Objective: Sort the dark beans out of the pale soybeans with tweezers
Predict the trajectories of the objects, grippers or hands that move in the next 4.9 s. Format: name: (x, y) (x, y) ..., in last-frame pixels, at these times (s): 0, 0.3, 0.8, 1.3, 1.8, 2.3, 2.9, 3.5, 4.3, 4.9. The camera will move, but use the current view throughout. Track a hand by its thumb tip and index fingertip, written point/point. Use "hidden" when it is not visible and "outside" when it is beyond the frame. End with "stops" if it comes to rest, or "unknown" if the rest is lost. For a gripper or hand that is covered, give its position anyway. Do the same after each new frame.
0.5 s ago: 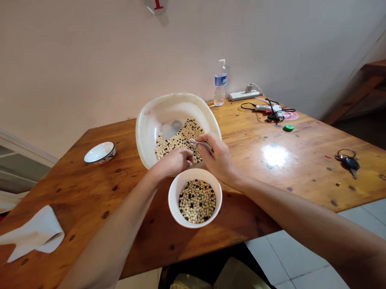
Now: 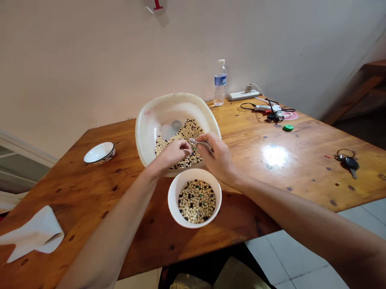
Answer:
left hand: (189, 154)/(189, 154) (191, 145)/(190, 142) (198, 148)/(199, 149) (201, 164)/(197, 169) (184, 163)/(187, 166) (185, 159)/(187, 161) (194, 145)/(194, 143) (198, 148)/(198, 147) (181, 163)/(183, 166) (192, 142)/(191, 141)

